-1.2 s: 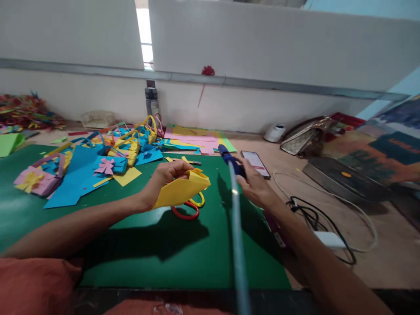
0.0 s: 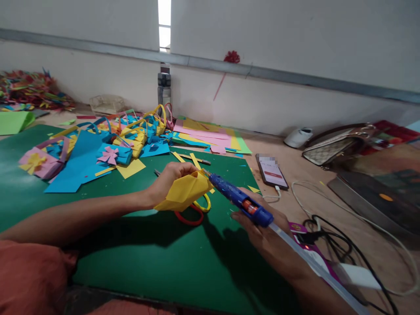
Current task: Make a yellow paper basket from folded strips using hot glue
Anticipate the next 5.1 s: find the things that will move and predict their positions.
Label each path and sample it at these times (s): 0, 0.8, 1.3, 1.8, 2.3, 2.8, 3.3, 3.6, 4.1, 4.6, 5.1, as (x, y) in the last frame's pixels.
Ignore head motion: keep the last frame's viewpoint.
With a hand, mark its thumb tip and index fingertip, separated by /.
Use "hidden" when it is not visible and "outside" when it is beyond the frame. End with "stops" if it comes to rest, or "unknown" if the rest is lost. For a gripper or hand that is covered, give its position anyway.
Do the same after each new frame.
yellow folded paper basket: (185, 192) (185, 193) (185, 194) (185, 193) (186, 194) (184, 192) (191, 208) (193, 215) (198, 224) (196, 223) (192, 226)
blue hot glue gun: (241, 201) (240, 203) (241, 203) (243, 204) (243, 203) (248, 179) (226, 183) (222, 189) (232, 196) stops
left hand: (199, 184)/(200, 181) (201, 187)/(202, 183) (201, 188)/(202, 184) (202, 188)/(203, 183) (201, 189)/(201, 185) (200, 186)/(201, 181) (202, 188)/(205, 190) (207, 194)/(210, 197) (208, 209)/(212, 210) (212, 212)/(208, 211) (211, 218)/(204, 214)
right hand: (235, 208)/(231, 189) (235, 210)/(233, 189) (235, 211)/(232, 188) (238, 213)/(235, 189) (237, 212)/(235, 189) (246, 188)/(247, 168) (248, 191)/(234, 171) (244, 198)/(229, 180) (223, 207)/(217, 212) (223, 210)/(215, 215) (224, 211)/(213, 217)

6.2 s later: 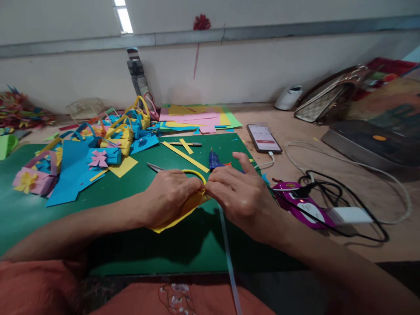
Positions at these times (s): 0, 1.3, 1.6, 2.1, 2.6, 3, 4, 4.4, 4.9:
yellow folded paper basket: (186, 207) (187, 209) (189, 212) (190, 204) (190, 209) (190, 206) (188, 177) (189, 176) (203, 166)
left hand: (204, 192)/(198, 193) (203, 194)/(200, 195) (201, 199)/(201, 198) (200, 195)/(201, 193) (201, 200)/(202, 197) (203, 195)/(200, 197) (180, 156)/(185, 153) (175, 152)/(177, 138) (193, 151)/(197, 161)
right hand: (215, 183)/(209, 192) (217, 188)/(208, 188) (214, 197)/(209, 195) (218, 189)/(212, 186) (215, 200)/(207, 194) (218, 188)/(213, 188) (222, 195)/(214, 188) (225, 187)/(217, 182) (227, 179)/(222, 175)

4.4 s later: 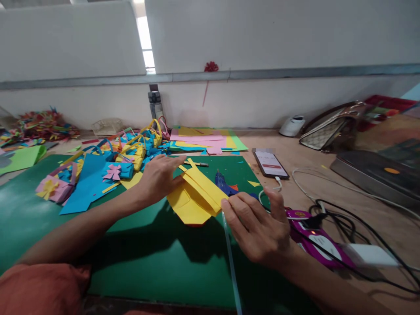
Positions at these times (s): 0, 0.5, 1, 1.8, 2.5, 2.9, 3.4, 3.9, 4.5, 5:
yellow folded paper basket: (196, 196) (209, 188) (202, 178) (206, 212) (210, 207) (208, 194) (204, 194) (201, 198) stops
left hand: (183, 172)/(186, 159) (200, 173)/(204, 183) (199, 176)/(194, 180) (218, 199)/(217, 196) (210, 212)/(220, 195) (205, 182)/(214, 172) (179, 193)/(189, 187) (179, 211)/(178, 214) (175, 208)/(173, 212) (186, 209)/(173, 219)
right hand: (230, 210)/(222, 204) (232, 203)/(228, 198) (218, 216)/(216, 214) (222, 198)/(224, 197) (223, 217)/(221, 215) (223, 212)/(237, 221) (222, 209)/(237, 217) (220, 211)/(235, 216) (220, 212)/(230, 218) (218, 198)/(220, 203)

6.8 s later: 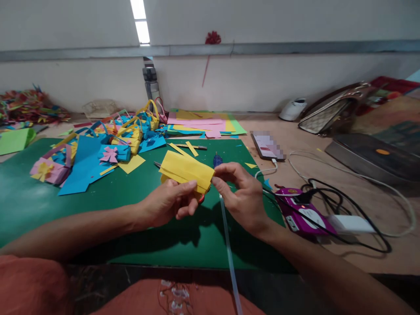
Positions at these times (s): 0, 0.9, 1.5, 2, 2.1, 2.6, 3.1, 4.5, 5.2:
yellow folded paper basket: (186, 172) (184, 198) (182, 202) (186, 203) (186, 203) (185, 205) (186, 205) (184, 212) (186, 211)
left hand: (200, 179)/(202, 198) (192, 191)/(202, 187) (193, 192)/(204, 197) (200, 196)/(209, 201) (201, 196)/(209, 200) (203, 194)/(211, 201) (203, 196)/(210, 202) (205, 203)/(207, 208) (205, 209)/(210, 212)
right hand: (214, 175)/(215, 173) (213, 187)/(212, 195) (207, 192)/(211, 200) (207, 194)/(214, 198) (206, 194)/(213, 198) (207, 193)/(214, 200) (211, 191)/(214, 201) (210, 198)/(213, 199) (209, 201)/(210, 202)

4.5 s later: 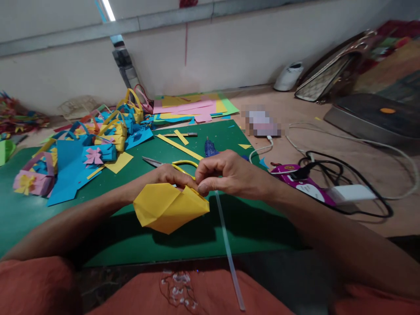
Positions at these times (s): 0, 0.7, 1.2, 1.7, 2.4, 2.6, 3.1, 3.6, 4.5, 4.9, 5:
yellow folded paper basket: (171, 207) (174, 206) (174, 205) (176, 195) (177, 197) (178, 197) (178, 196) (177, 192) (181, 191) (177, 181) (177, 176)
left hand: (192, 195)/(198, 199) (194, 200)/(201, 203) (191, 203)/(198, 201) (194, 186)/(193, 186) (187, 179)/(191, 185) (187, 179)/(190, 184) (187, 175)/(192, 182) (186, 174)/(188, 180) (190, 176)/(188, 179) (179, 161)/(179, 170) (175, 158)/(174, 167)
right hand: (198, 188)/(201, 189) (198, 191)/(199, 192) (202, 187)/(199, 192) (200, 175)/(202, 183) (200, 179)/(199, 185) (200, 178)/(198, 183) (202, 173)/(199, 184) (200, 178)/(192, 181) (205, 178)/(196, 178) (211, 173)/(200, 174) (211, 168)/(202, 170)

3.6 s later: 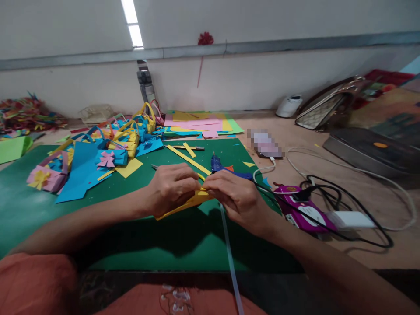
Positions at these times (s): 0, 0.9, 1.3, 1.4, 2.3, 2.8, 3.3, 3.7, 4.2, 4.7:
yellow folded paper basket: (187, 201) (190, 201) (186, 191) (187, 186) (195, 177) (202, 162) (196, 162) (199, 174) (201, 176) (197, 188)
left hand: (198, 185)/(198, 191) (199, 187)/(196, 190) (190, 173)/(187, 180) (186, 169)/(183, 177) (189, 175)/(188, 175) (176, 133)/(181, 137) (189, 157)/(196, 158) (193, 161)/(195, 164) (196, 163)/(201, 162) (197, 173)/(203, 173)
right hand: (210, 191)/(202, 192) (214, 191)/(204, 190) (219, 186)/(209, 187) (219, 182)/(211, 183) (221, 170)/(219, 176) (228, 165)/(224, 172) (210, 192)/(206, 188) (234, 159)/(227, 156) (218, 174)/(220, 159) (210, 183)/(209, 166)

